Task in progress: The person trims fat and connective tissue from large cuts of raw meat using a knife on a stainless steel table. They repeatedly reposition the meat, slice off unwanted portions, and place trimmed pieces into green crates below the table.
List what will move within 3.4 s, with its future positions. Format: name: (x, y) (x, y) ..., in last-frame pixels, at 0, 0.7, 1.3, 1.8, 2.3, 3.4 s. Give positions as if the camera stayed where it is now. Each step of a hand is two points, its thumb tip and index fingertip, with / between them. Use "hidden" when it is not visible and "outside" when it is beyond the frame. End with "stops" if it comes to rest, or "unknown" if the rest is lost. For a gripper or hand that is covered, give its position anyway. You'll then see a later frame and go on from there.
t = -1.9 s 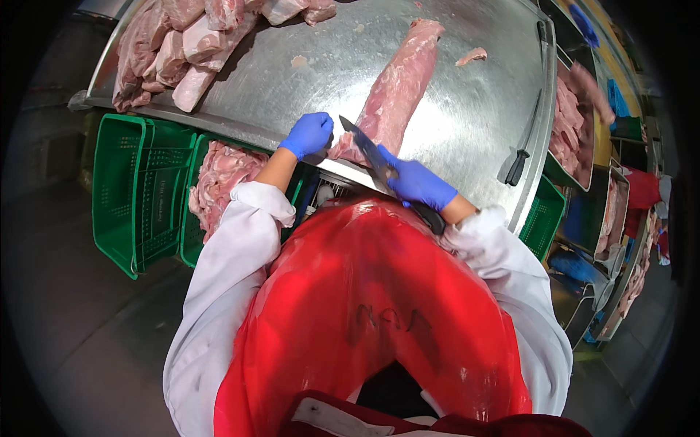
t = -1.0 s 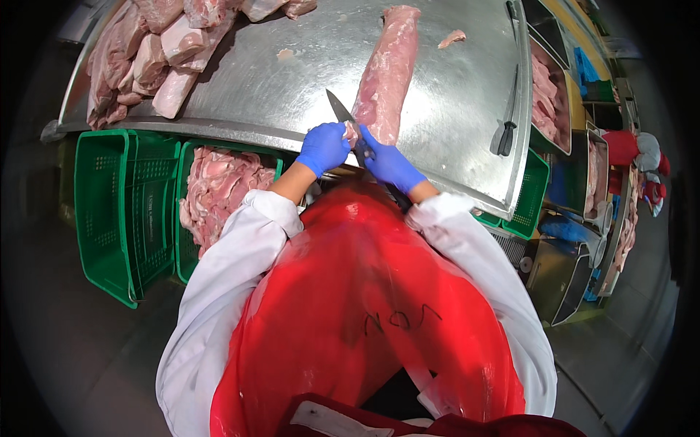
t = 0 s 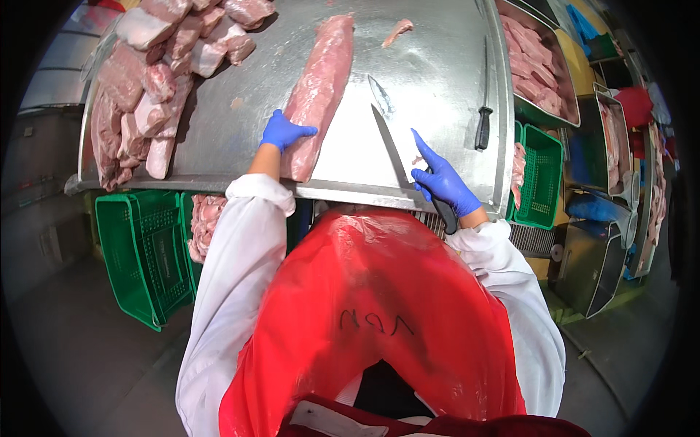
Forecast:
black-handled butcher knife: (407, 175) (475, 183) (447, 138) (401, 133) (390, 138) (326, 128)
long pork loin: (318, 96) (312, 114) (304, 110) (301, 115) (295, 118) (300, 113)
strip of trimmed fat: hidden hidden hidden hidden (363, 79) (383, 67)
left hand: (312, 129)/(280, 114) (364, 121)/(360, 98) (371, 80)/(361, 80) (363, 80)/(359, 84) (365, 77)/(360, 80) (385, 65)/(382, 70)
right hand: (413, 173)/(414, 133) (473, 201)/(483, 168) (444, 152)/(454, 122) (404, 147)/(401, 112) (388, 141)/(387, 106) (327, 153)/(331, 126)

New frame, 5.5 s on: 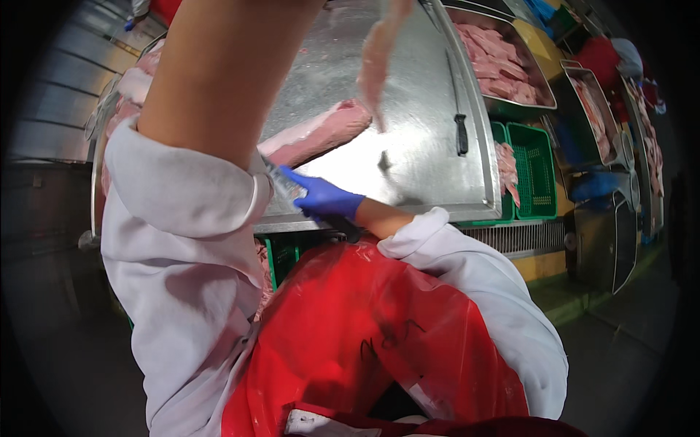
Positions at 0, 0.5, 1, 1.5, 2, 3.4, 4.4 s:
black-handled butcher knife: (293, 192) (424, 156) (391, 123) (362, 122) (355, 137) (304, 182) (272, 196)
long pork loin: (297, 139) (297, 139) (312, 149) (312, 152) (312, 145) (291, 143) (291, 143)
strip of trimmed fat: hidden hidden hidden (355, 112) (351, 104) (319, 100) (248, 125)
right hand: (299, 203)/(283, 165) (419, 168)/(431, 141) (385, 134)/(398, 108) (360, 132)/(368, 107) (353, 142)/(358, 113) (305, 188)/(311, 153) (270, 194)/(277, 159)

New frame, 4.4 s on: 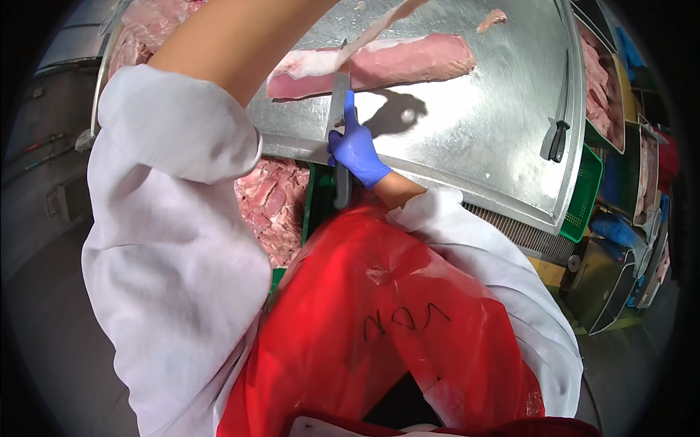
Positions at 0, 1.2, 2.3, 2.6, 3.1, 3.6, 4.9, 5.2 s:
black-handled butcher knife: (339, 122) (272, 117) (473, 118) (502, 115) (483, 61) (499, 78) (499, 126) (489, 116)
long pork loin: (372, 66) (372, 66) (372, 66) (372, 66) (415, 86) (438, 99) stops
strip of trimmed fat: (377, 27) (155, 31) hidden hidden hidden hidden hidden hidden
right hand: (336, 120)/(357, 79) (262, 122)/(268, 103) (469, 127)/(476, 89) (495, 127)/(512, 92) (481, 67)/(488, 39) (495, 91)/(508, 65) (500, 135)/(492, 97) (489, 117)/(483, 81)

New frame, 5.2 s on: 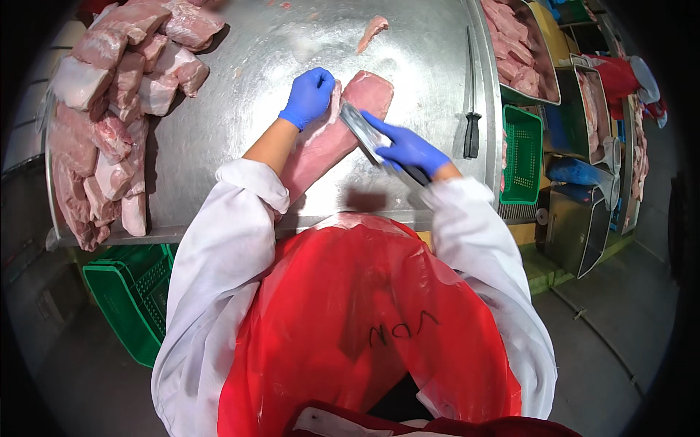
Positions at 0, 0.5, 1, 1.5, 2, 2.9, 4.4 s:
black-handled butcher knife: (377, 147) (363, 180) (327, 167) (304, 192) (316, 142) (364, 112) (463, 220)
long pork loin: (328, 142) (309, 151) (309, 151) (309, 151) (309, 151) (342, 161) (340, 105)
strip of trimmed fat: (332, 104) (320, 105) (294, 113) (201, 176) (190, 309) hidden hidden
left hand: (334, 80)/(333, 84) (325, 71)/(328, 75) (284, 74)/(292, 72) (152, 169)/(158, 152) (178, 303)/(175, 303) (328, 200)/(317, 183) (366, 118)/(339, 77)
right hand: (377, 149)/(363, 113) (361, 178)/(351, 140) (329, 167)/(319, 129) (300, 189)/(281, 159) (322, 160)/(312, 130) (367, 135)/(364, 98) (458, 239)/(475, 213)

